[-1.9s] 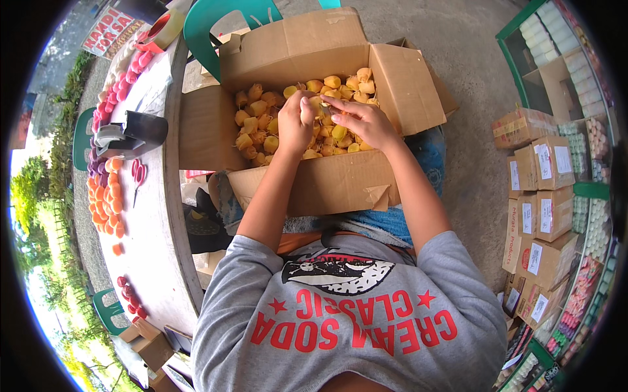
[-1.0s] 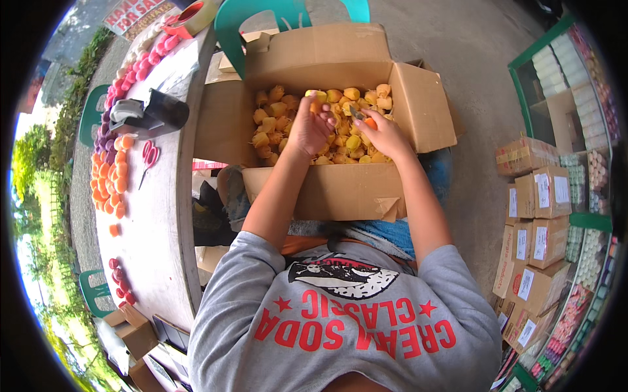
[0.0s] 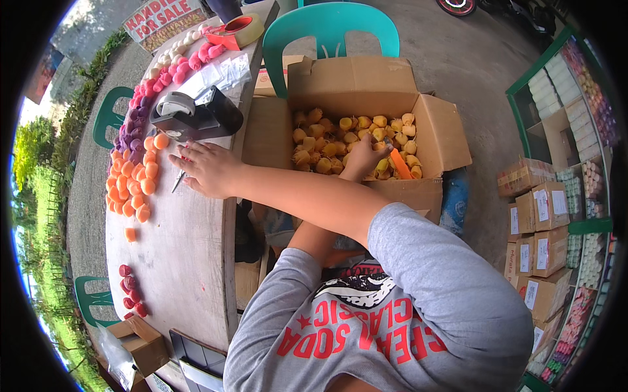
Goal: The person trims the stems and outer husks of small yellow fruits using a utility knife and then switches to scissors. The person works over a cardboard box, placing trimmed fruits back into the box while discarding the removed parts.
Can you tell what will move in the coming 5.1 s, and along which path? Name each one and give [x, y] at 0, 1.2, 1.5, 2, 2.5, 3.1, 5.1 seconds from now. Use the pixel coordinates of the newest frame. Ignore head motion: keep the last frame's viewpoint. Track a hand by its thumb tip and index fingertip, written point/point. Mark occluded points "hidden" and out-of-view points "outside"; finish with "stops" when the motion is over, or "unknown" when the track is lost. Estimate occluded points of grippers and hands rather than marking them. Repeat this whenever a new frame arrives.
pink-handled scissors: [182, 171] [399, 138] [394, 162] [388, 153] [392, 155] [392, 156] [388, 164]
small yellow fruit: [379, 147] [357, 142] [360, 147] [366, 146] [371, 147] [374, 152] [357, 169]
left hand: [392, 151]/[372, 142] [355, 128]/[369, 123] [357, 134]/[373, 130] [366, 133]/[378, 132] [372, 133]/[381, 134] [376, 138]/[384, 138] [368, 150]/[371, 132]
right hand: [191, 181]/[184, 162] [399, 151]/[391, 136] [395, 169]/[392, 164] [388, 153]/[389, 151] [387, 158]/[401, 150] [388, 156]/[399, 151] [386, 165]/[391, 160]

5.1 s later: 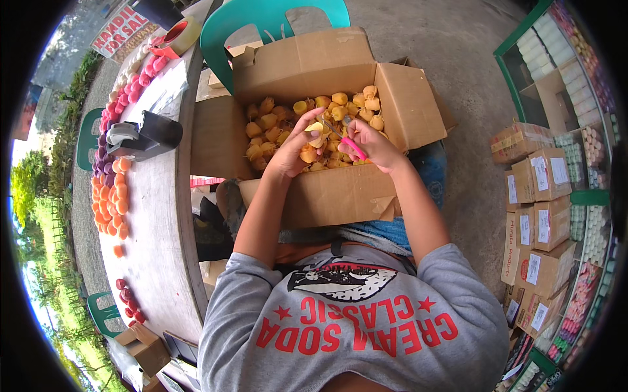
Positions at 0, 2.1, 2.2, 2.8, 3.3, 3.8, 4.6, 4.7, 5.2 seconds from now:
pink-handled scissors: [346, 143] [347, 132] [346, 131] [332, 134] [347, 138] [348, 138] [349, 123] [356, 123] [357, 123]
small yellow fruit: [308, 154] hidden hidden [310, 144] [313, 148] [312, 148] [307, 148] [291, 149] [256, 167]
small yellow fruit: hidden hidden [273, 130] [310, 113] [316, 130] [312, 129] [308, 127] [290, 125] [255, 157]
left hand: [316, 132]/[322, 111] [273, 144]/[262, 134] [285, 130]/[273, 127] [300, 110]/[316, 119] [316, 122]/[325, 120] [311, 122]/[323, 112] [306, 119]/[319, 106] [282, 118]/[297, 103] [265, 165]/[261, 150]
right hand: [340, 146]/[350, 138] [339, 133]/[351, 133] [337, 134]/[352, 133] [325, 146]/[350, 132] [340, 144]/[354, 134] [343, 144]/[355, 134] [345, 128]/[358, 125] [352, 123]/[366, 123] [353, 120]/[362, 124]

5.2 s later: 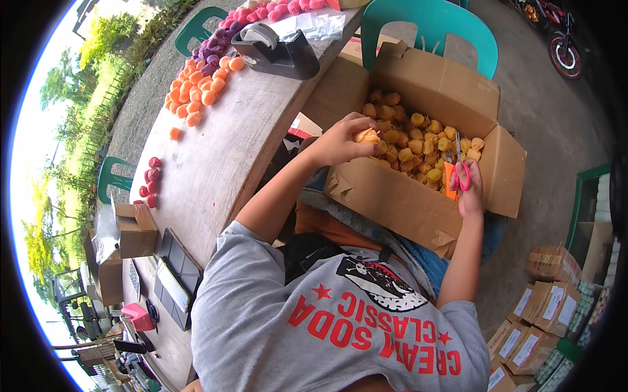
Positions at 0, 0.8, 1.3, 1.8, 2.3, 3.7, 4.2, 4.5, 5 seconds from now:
pink-handled scissors: [460, 166] [458, 165] [457, 165] [458, 163] [446, 166] [443, 168] [455, 164] [450, 167] [443, 166]
small yellow fruit: [377, 146] hidden hidden [167, 160] stops
small yellow fruit: [366, 137] [162, 140] [166, 142] [173, 145] stops
small yellow fruit: hidden hidden hidden hidden [387, 127] [426, 155] [399, 126] hidden hidden
left hand: [376, 149]/[377, 135] [181, 138]/[173, 135] [169, 121]/[154, 114] [373, 134]/[382, 125] [391, 138]/[388, 119] [433, 152]/[445, 152] [407, 115]/[416, 115] [391, 128]/[392, 120] [391, 135]/[391, 127]

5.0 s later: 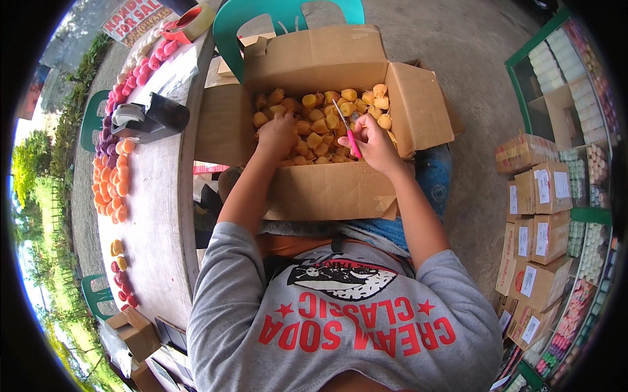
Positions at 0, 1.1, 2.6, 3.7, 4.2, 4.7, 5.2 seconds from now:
pink-handled scissors: [349, 133] [349, 141] [356, 129] [339, 138] [359, 137] [354, 145] [358, 143]
small yellow fruit: hidden [311, 149] hidden hidden [305, 156] [307, 161] [306, 164]
small yellow fruit: hidden [318, 127] hidden [306, 128] [312, 137] [315, 146] [312, 151]
small yellow fruit: hidden hidden [281, 113] [320, 119] [330, 125] [326, 129] [325, 135]
left hand: [292, 129]/[289, 122] [320, 127]/[330, 115] [284, 121]/[278, 117] [323, 132]/[321, 112] [316, 123]/[335, 111] [315, 129]/[339, 118] [312, 137]/[340, 117]
right hand: [340, 141]/[357, 134] [344, 146]/[354, 137] [349, 133]/[360, 128] [330, 147]/[353, 137] [362, 142]/[361, 137] [347, 151]/[354, 138] [357, 148]/[355, 136]

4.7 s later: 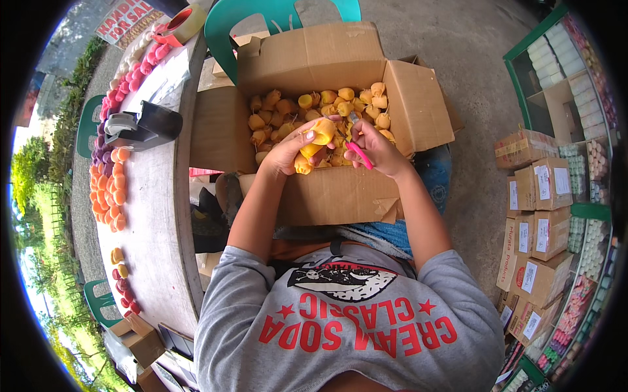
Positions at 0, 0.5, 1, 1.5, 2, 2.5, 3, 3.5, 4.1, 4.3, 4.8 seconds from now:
pink-handled scissors: [351, 147] [356, 145] [352, 142] [352, 142] [355, 142] [355, 142] [354, 144] [352, 143] [354, 146] [353, 147] [373, 116]
small yellow fruit: [311, 149] [309, 155] [308, 151] [312, 152] [313, 152] [313, 153] [313, 153] [310, 146] [306, 151] [306, 152] [293, 133]
small yellow fruit: [323, 131] [322, 138] [320, 134] [323, 134] [325, 132] [326, 135] [323, 133] [323, 129] [323, 138] [323, 140] [300, 116]
left hand: [311, 132]/[336, 119] [308, 142]/[337, 118] [307, 139]/[334, 113] [313, 140]/[339, 122] [325, 145]/[339, 123] [325, 148]/[338, 124] [322, 148]/[338, 121] [318, 129]/[328, 115] [315, 136]/[332, 122] [314, 138]/[334, 125] [288, 114]/[305, 94]
right hand: [344, 153]/[351, 140] [355, 151]/[352, 138] [352, 150]/[355, 138] [350, 148]/[352, 139] [355, 147]/[358, 137] [354, 148]/[357, 137] [352, 150]/[359, 138] [348, 147]/[359, 135] [351, 155]/[357, 137] [350, 156]/[358, 139] [376, 114]/[361, 110]

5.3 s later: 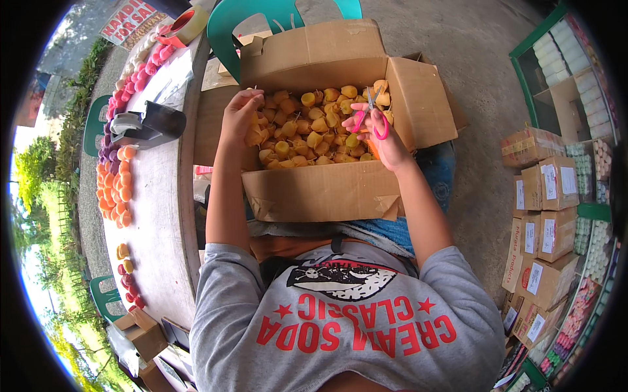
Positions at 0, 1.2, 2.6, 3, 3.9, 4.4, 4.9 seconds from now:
pink-handled scissors: [371, 113] [341, 140] [365, 111] stops
small yellow fruit: [254, 137] hidden [185, 189] hidden hidden hidden hidden
small yellow fruit: [255, 122] hidden [159, 177] hidden hidden hidden hidden
small yellow fruit: hidden hidden [164, 158] [119, 225] hidden hidden hidden
left hand: [260, 96]/[262, 92] [328, 137]/[310, 120] [170, 154]/[160, 147] [125, 223]/[115, 231] [113, 229]/[102, 231] [262, 135]/[261, 122] [270, 138]/[269, 128]
right hand: [375, 108]/[352, 109] [335, 145]/[342, 142] [373, 106]/[359, 116] [377, 103]/[362, 112] [378, 101]/[364, 111] [376, 103]/[365, 112] [369, 109]/[362, 116]

